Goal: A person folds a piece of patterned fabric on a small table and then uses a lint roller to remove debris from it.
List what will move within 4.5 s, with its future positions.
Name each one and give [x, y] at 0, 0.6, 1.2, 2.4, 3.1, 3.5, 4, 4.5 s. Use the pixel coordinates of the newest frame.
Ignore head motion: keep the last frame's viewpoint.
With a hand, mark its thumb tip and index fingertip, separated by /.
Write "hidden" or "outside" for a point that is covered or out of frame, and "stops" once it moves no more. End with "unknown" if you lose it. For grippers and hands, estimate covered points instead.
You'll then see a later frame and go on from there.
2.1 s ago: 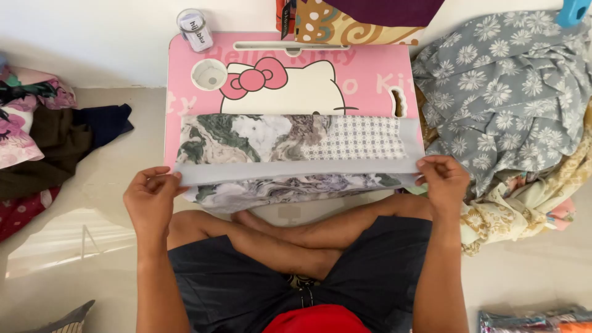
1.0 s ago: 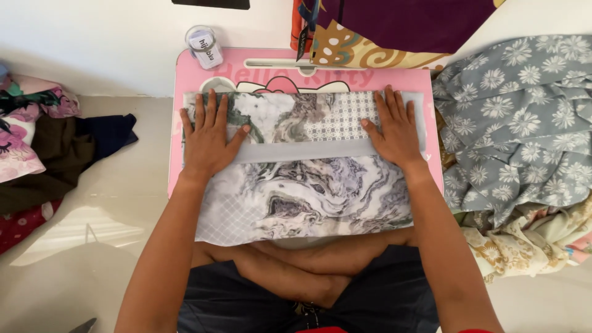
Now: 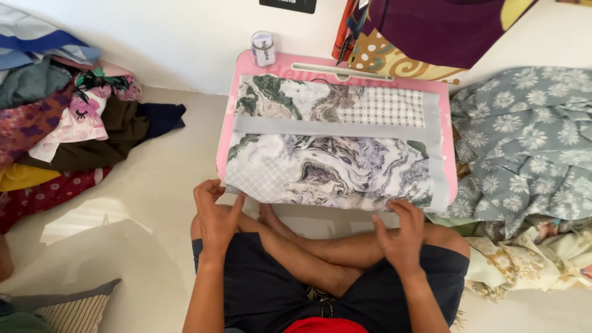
left hand: [246, 195]/[219, 182] [237, 192]/[236, 194] [233, 193]/[235, 197] [230, 195]/[239, 205] [233, 199]/[227, 197] [231, 195]/[241, 207] [241, 205]/[224, 186] [240, 198]/[235, 185]
right hand: [371, 218]/[387, 205] [256, 136]/[255, 114] [250, 138]/[249, 116] [248, 137]/[248, 114] [246, 136]/[248, 113] [248, 136]/[249, 112] [333, 227]/[339, 221] [410, 210]/[413, 213]

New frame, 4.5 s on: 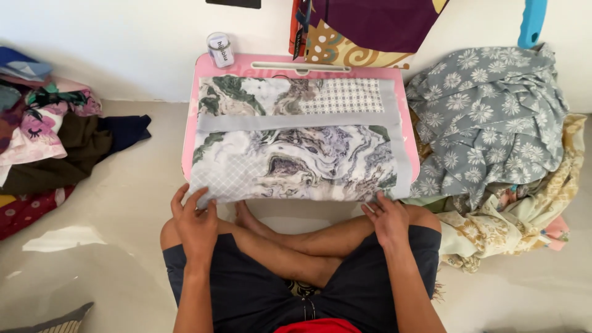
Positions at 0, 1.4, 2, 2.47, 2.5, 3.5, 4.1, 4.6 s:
marble-patterned fabric with grey border: [298, 139] [297, 126] [296, 123] [299, 122] [298, 123] [303, 135] stops
left hand: [213, 201]/[206, 188] [273, 169]/[272, 168] [273, 156]/[273, 157] [270, 154]/[271, 155] [270, 153]/[271, 155] [243, 175]/[238, 171] [242, 149]/[239, 146] [240, 165]/[228, 172]
right hand: [381, 193]/[385, 196] [406, 154]/[407, 157] [391, 163]/[402, 147] [395, 164]/[403, 146] [394, 164]/[403, 146] [415, 178]/[420, 159] [421, 165]/[422, 154] [412, 172]/[417, 154]

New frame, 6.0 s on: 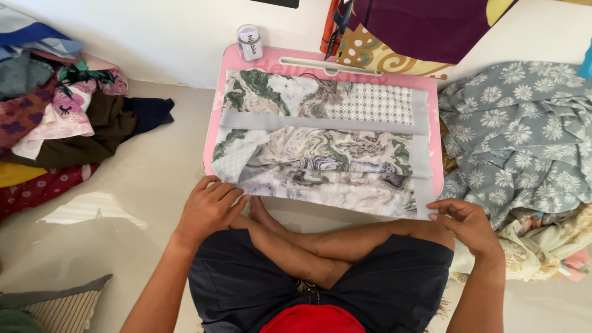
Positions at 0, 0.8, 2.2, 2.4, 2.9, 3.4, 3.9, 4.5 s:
left hand: [246, 194]/[240, 193] [221, 181]/[214, 177] [214, 192]/[210, 182] [215, 193]/[210, 180] [208, 207]/[206, 182] [226, 207]/[198, 174] [230, 153]/[215, 139] [266, 143]/[245, 114]
right hand: [434, 219]/[430, 208] [429, 221]/[428, 216] [440, 202]/[438, 195] [439, 204]/[437, 194] [429, 224]/[425, 213] [386, 159]/[395, 137] [370, 151]/[385, 126] [365, 150]/[385, 123]

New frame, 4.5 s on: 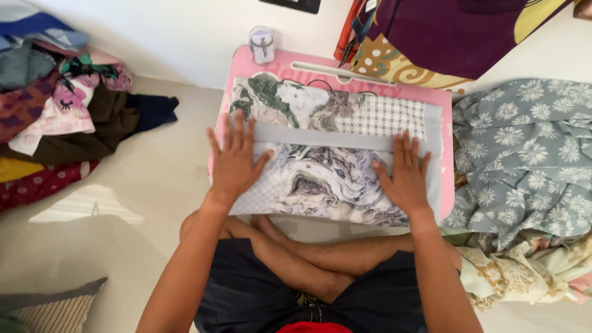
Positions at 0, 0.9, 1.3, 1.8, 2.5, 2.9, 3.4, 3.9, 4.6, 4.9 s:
marble-patterned fabric with grey border: [329, 153] [331, 152] [331, 154] [328, 156] [326, 156] [325, 159] [328, 159] [329, 159] [344, 175] [353, 181]
left hand: [272, 152]/[251, 120] [243, 124]/[234, 125] [247, 107]/[233, 96] [235, 100]/[227, 91] [229, 101]/[225, 95] [231, 123]/[227, 115] [237, 105]/[232, 89] [240, 92]/[237, 86] [155, 116]/[153, 103] [176, 108]/[175, 88]
right hand: [374, 163]/[397, 136] [372, 162]/[393, 139] [250, 192]/[252, 155] [315, 154]/[330, 142] [431, 132]/[458, 125] [425, 157]/[441, 143] [439, 135]/[443, 126] [423, 125]/[424, 115] [531, 185]/[547, 171] [548, 162]/[569, 142]

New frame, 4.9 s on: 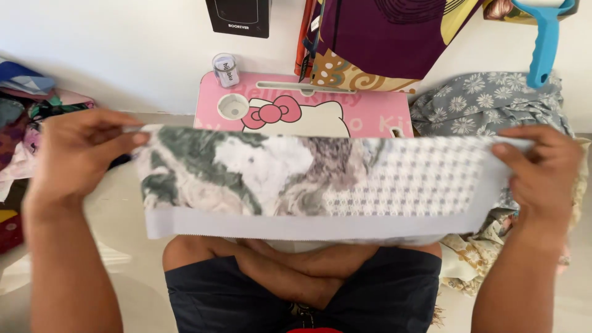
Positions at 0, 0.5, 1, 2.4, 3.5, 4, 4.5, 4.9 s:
marble-patterned fabric with grey border: [319, 190] [308, 167] [303, 167] [296, 162] [298, 162] [295, 163] stops
left hand: [140, 140]/[137, 121] [210, 112]/[208, 103] [295, 129]/[292, 103] [275, 153]/[262, 126] [197, 210]/[180, 199] [186, 227]/[175, 215] [181, 231]/[185, 221] [186, 231]/[189, 228]
right hand: [494, 150]/[507, 131] [401, 121]/[405, 111] [319, 133]/[325, 106] [303, 154]/[318, 125] [396, 207]/[416, 195] [384, 219]/[379, 215] [398, 225]/[410, 221] [403, 229]/[404, 220]

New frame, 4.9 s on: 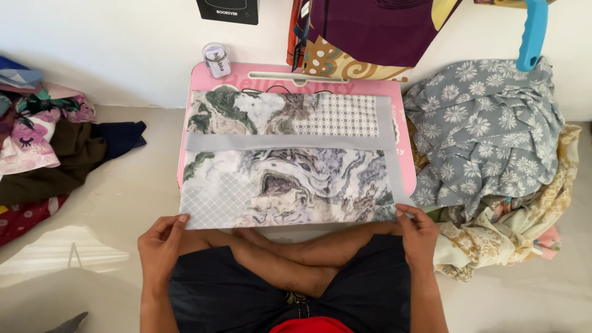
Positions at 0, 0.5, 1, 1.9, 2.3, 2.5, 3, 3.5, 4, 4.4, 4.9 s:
blue lint roller: [536, 17] [536, 17] outside [321, 106] [392, 114] [324, 107] [203, 107] [365, 118] [258, 123] [222, 128] [375, 125]
left hand: [184, 220]/[187, 217] [181, 181]/[167, 167] [206, 147]/[192, 133] [219, 153]/[198, 136] [216, 150]/[195, 137] [211, 148]/[195, 137] [191, 150]/[185, 135] [189, 149]/[193, 139] [183, 148]/[175, 134] [189, 149]/[178, 134] [173, 141]/[157, 126]
right hand: [398, 215]/[398, 206] [453, 175]/[455, 171] [522, 34]/[550, 20] [341, 121]/[334, 110] [419, 128]/[413, 117] [351, 121]/[344, 108] [232, 119]/[224, 105] [399, 131]/[393, 118] [291, 129]/[282, 116] [256, 135]/[246, 123] [406, 138]/[400, 126]

